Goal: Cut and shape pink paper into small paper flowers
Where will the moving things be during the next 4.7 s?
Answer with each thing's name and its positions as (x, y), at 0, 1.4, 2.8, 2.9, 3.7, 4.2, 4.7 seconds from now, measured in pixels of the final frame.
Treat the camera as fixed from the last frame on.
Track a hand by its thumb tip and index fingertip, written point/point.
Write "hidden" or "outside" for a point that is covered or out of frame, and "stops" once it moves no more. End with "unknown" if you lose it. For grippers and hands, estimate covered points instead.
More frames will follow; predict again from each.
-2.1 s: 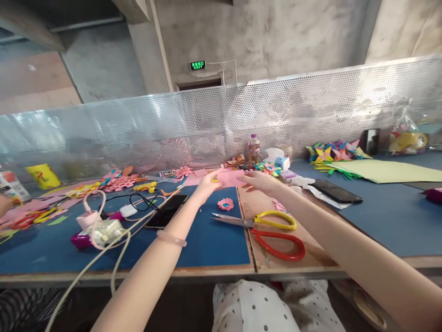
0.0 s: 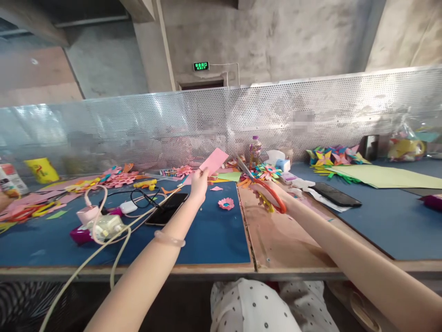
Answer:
scissors with red and yellow handles: (258, 185) (257, 188) (256, 188) (255, 188) (256, 188) (249, 188) (254, 186)
pink paper piece: (213, 162) (228, 164) (229, 164) (229, 164) (228, 164) (214, 172) (213, 185)
left hand: (210, 168)/(212, 166) (225, 170)/(228, 170) (225, 170)/(228, 173) (226, 169)/(228, 172) (226, 169)/(228, 171) (217, 173)/(220, 175) (216, 185)/(216, 188)

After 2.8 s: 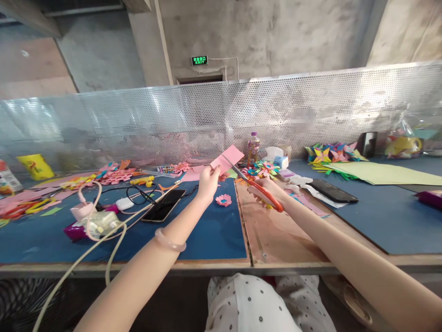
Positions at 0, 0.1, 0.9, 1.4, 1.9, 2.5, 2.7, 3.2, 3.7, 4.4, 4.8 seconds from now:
scissors with red and yellow handles: (253, 184) (252, 184) (252, 185) (246, 185) (251, 183) (254, 183) (251, 178) (251, 177) (257, 181) (263, 184) (263, 184)
pink paper piece: (225, 160) (225, 160) (224, 161) (210, 169) (210, 182) (216, 181) (205, 160) (214, 167) (228, 177) (221, 174) (224, 172)
left hand: (222, 166)/(224, 169) (222, 166)/(224, 169) (222, 166)/(225, 168) (214, 170)/(216, 171) (213, 182)/(212, 185) (215, 181)/(214, 180) (208, 164)/(208, 166) (217, 169)/(215, 172) (229, 179)/(228, 178) (225, 174)/(223, 173) (228, 172)/(226, 170)
right hand: (247, 190)/(251, 193) (247, 191)/(251, 193) (246, 191)/(255, 195) (245, 189)/(251, 194) (246, 185)/(248, 189) (249, 182)/(252, 187) (249, 181)/(255, 187) (244, 180)/(253, 185) (251, 181)/(256, 187) (262, 190)/(265, 192) (261, 189)/(266, 192)

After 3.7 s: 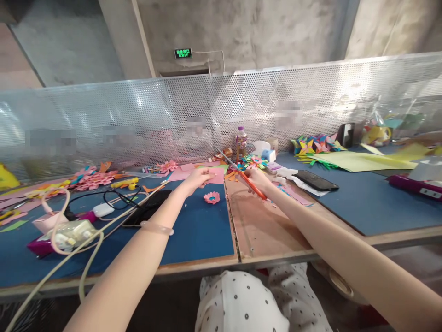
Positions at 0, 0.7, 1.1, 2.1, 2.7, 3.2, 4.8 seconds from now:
scissors with red and yellow handles: (244, 177) (250, 179) (250, 179) (250, 180) (251, 180) (251, 180) (253, 170)
pink paper piece: (214, 174) (207, 172) (210, 169) (214, 170) (214, 170) (215, 170) (210, 166)
left hand: (215, 176)/(215, 176) (210, 172)/(209, 170) (213, 169)/(212, 168) (216, 171)/(215, 171) (217, 170)/(216, 170) (217, 170)/(216, 171) (211, 164)/(212, 161)
right hand: (238, 177)/(243, 183) (248, 185)/(252, 187) (248, 185)/(253, 187) (249, 185)/(252, 188) (250, 185)/(253, 189) (250, 186)/(255, 189) (242, 178)/(254, 178)

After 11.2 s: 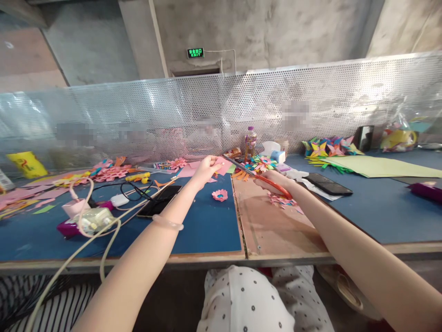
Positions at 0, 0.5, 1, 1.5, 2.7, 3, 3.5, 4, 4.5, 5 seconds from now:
scissors with red and yellow handles: (260, 178) (266, 167) (259, 176) (250, 188) (248, 169) (244, 172) (238, 175) stops
pink paper piece: (222, 165) (218, 163) (216, 162) (216, 163) (212, 158) (214, 154) (215, 150) stops
left hand: (224, 165)/(221, 160) (220, 162)/(217, 159) (217, 161)/(214, 158) (219, 164)/(217, 158) (215, 159)/(214, 156) (216, 154)/(217, 155) stops
right hand: (255, 183)/(263, 188) (258, 166)/(262, 177) unknown

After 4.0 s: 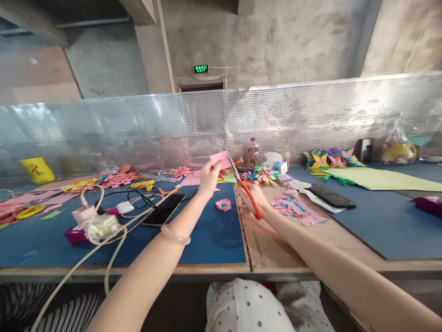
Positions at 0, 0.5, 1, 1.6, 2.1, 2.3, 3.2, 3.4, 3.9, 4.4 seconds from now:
scissors with red and yellow handles: (242, 185) (243, 186) (242, 186) (243, 187) (251, 181) (258, 178) (252, 200) stops
pink paper piece: (220, 160) (221, 161) (221, 161) (222, 162) (227, 167) (226, 167) (235, 187) stops
left hand: (222, 162)/(225, 164) (223, 163)/(225, 164) (224, 163)/(225, 166) (224, 161)/(226, 164) (230, 170)/(227, 169) (227, 170)/(226, 169) (235, 189)/(232, 189) (237, 189)/(235, 188) (235, 188)/(236, 186) (239, 187)/(240, 183)
right hand: (239, 190)/(244, 195) (240, 191)/(245, 196) (240, 191)/(246, 197) (240, 191)/(246, 198) (241, 181)/(244, 186) (247, 175)/(247, 181) (248, 198)/(252, 199) (246, 198)/(249, 198) (250, 181)/(248, 185) (245, 186)/(241, 185)

